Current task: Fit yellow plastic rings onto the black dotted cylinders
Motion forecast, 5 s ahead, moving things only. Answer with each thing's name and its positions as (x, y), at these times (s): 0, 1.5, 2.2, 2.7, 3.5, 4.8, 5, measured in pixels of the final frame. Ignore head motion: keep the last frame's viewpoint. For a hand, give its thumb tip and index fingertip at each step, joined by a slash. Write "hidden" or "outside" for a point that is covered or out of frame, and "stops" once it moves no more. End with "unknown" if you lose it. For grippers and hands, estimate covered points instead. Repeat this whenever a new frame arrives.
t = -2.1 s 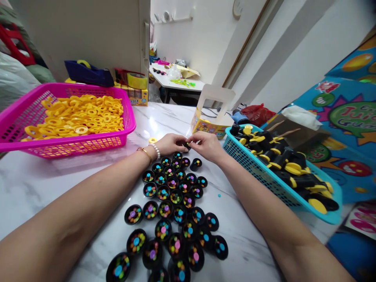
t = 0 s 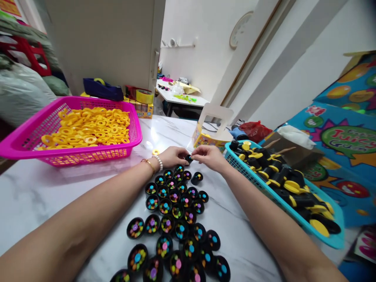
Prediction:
open yellow cardboard display box: (211, 132) (211, 132) (211, 132) (209, 130) (203, 134) stops
right hand: (194, 155)/(193, 154) (193, 154)/(191, 154) (192, 160)/(189, 157) (208, 140)/(209, 137) (206, 146)/(205, 143) (196, 162)/(193, 160) (196, 160)/(193, 161)

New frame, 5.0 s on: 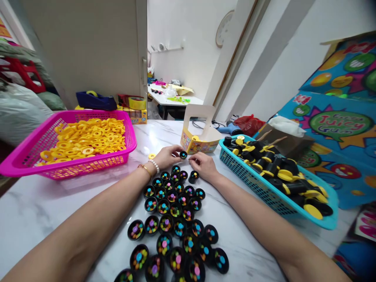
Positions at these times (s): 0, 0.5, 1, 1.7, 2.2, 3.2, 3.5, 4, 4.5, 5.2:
black dotted cylinder: (183, 155) (167, 142) (170, 129) outside hidden hidden hidden hidden outside hidden
small blue disc: (183, 154) (168, 140) (177, 180) outside hidden hidden hidden hidden outside hidden
left hand: (184, 159)/(185, 153) (170, 145)/(167, 142) (175, 128)/(171, 126) unknown
right hand: (192, 160)/(190, 161) (173, 154)/(170, 153) (201, 173)/(200, 174) unknown

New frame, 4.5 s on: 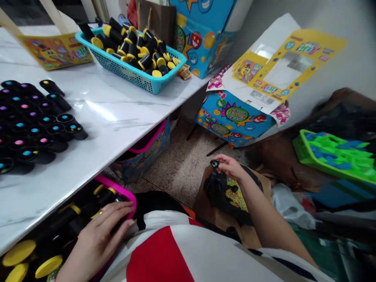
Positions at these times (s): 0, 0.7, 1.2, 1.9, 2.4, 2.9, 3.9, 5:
black dotted cylinder: (215, 164) (144, 188) outside outside outside outside outside outside
small blue disc: (215, 163) (145, 186) outside outside outside outside outside hidden
yellow plastic ring: hidden hidden hidden (11, 81) (15, 78) (12, 187) outside outside
left hand: (129, 226)/(134, 210) (103, 232)/(96, 207) outside outside outside outside outside outside
right hand: (217, 166)/(215, 159) (148, 190)/(147, 180) outside (8, 83)/(8, 80) (6, 78)/(15, 69) outside/(7, 191) outside outside

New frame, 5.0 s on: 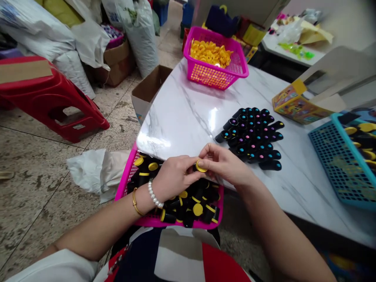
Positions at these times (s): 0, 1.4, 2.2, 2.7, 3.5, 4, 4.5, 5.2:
black dotted cylinder: (197, 167) (180, 188) hidden hidden hidden hidden hidden hidden
yellow plastic ring: (201, 167) (188, 187) hidden hidden hidden hidden hidden hidden
black dotted cylinder: (220, 137) (220, 137) (222, 134) (210, 144) (216, 153) (212, 151) (211, 148) (186, 151)
handful of yellow plastic rings: hidden hidden hidden hidden hidden (217, 64) (218, 70) (196, 114)
left hand: (204, 174)/(202, 169) (184, 198)/(185, 178) (228, 143)/(230, 131) (213, 151)/(217, 140) (212, 156)/(210, 149) (211, 158)/(212, 147) (211, 155)/(214, 146) (188, 156)/(191, 148)
right hand: (198, 162)/(202, 160) (215, 210)/(210, 198) (228, 212)/(221, 200) (290, 173)/(277, 169) (199, 48)/(201, 45) (215, 51)/(219, 49) (209, 69)/(213, 65) (204, 119)/(199, 112)

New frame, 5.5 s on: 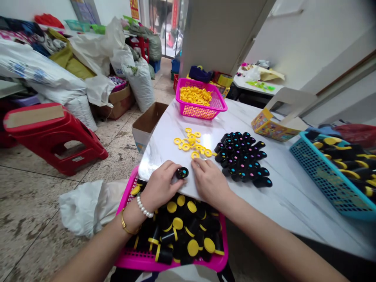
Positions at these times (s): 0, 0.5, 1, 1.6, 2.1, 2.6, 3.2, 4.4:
black dotted cylinder: (182, 173) (182, 176) (183, 176) (182, 177) (185, 178) (184, 177) (177, 202) (173, 213)
yellow plastic ring: (195, 156) (191, 196) (185, 175) (186, 175) (186, 175) (186, 175) (180, 200) (179, 216)
left hand: (184, 179)/(184, 171) (185, 181)/(185, 173) (186, 183)/(186, 177) (186, 183)/(185, 177) (185, 172)/(186, 179) (189, 182)/(188, 172) (187, 202)/(182, 198) (170, 217)/(171, 199)
right hand: (196, 173)/(190, 163) (194, 203)/(187, 197) (185, 168)/(189, 171) (185, 167)/(189, 170) (186, 168)/(189, 170) (192, 166)/(187, 169) (177, 190)/(181, 188) (197, 166)/(199, 156)

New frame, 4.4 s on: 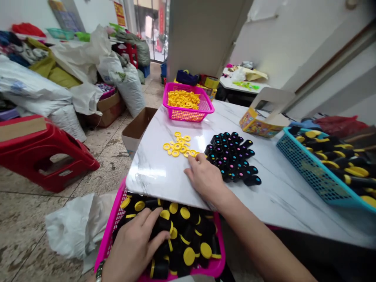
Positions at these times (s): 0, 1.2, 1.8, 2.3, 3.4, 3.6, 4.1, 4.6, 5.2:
black dotted cylinder: hidden (220, 174) (198, 191) (196, 195) (196, 196) (197, 194) (197, 198) (195, 195) (195, 204)
yellow plastic ring: (193, 154) (216, 207) (219, 202) (199, 193) (198, 194) (199, 193) (199, 197) (199, 194) (198, 201)
left hand: (162, 229)/(162, 210) (230, 184)/(217, 172) (202, 194)/(198, 187) (199, 199)/(198, 194) (198, 186)/(199, 202) (199, 186)/(198, 205) (203, 202)/(201, 191) (201, 202)/(199, 196) (200, 209)/(194, 204)
right hand: (186, 171)/(189, 161) (223, 214)/(217, 206) (225, 203)/(219, 198) (199, 187)/(201, 187) (198, 188)/(201, 189) (199, 188)/(202, 188) (209, 190)/(201, 186) (193, 192)/(194, 186) (196, 214)/(197, 202)

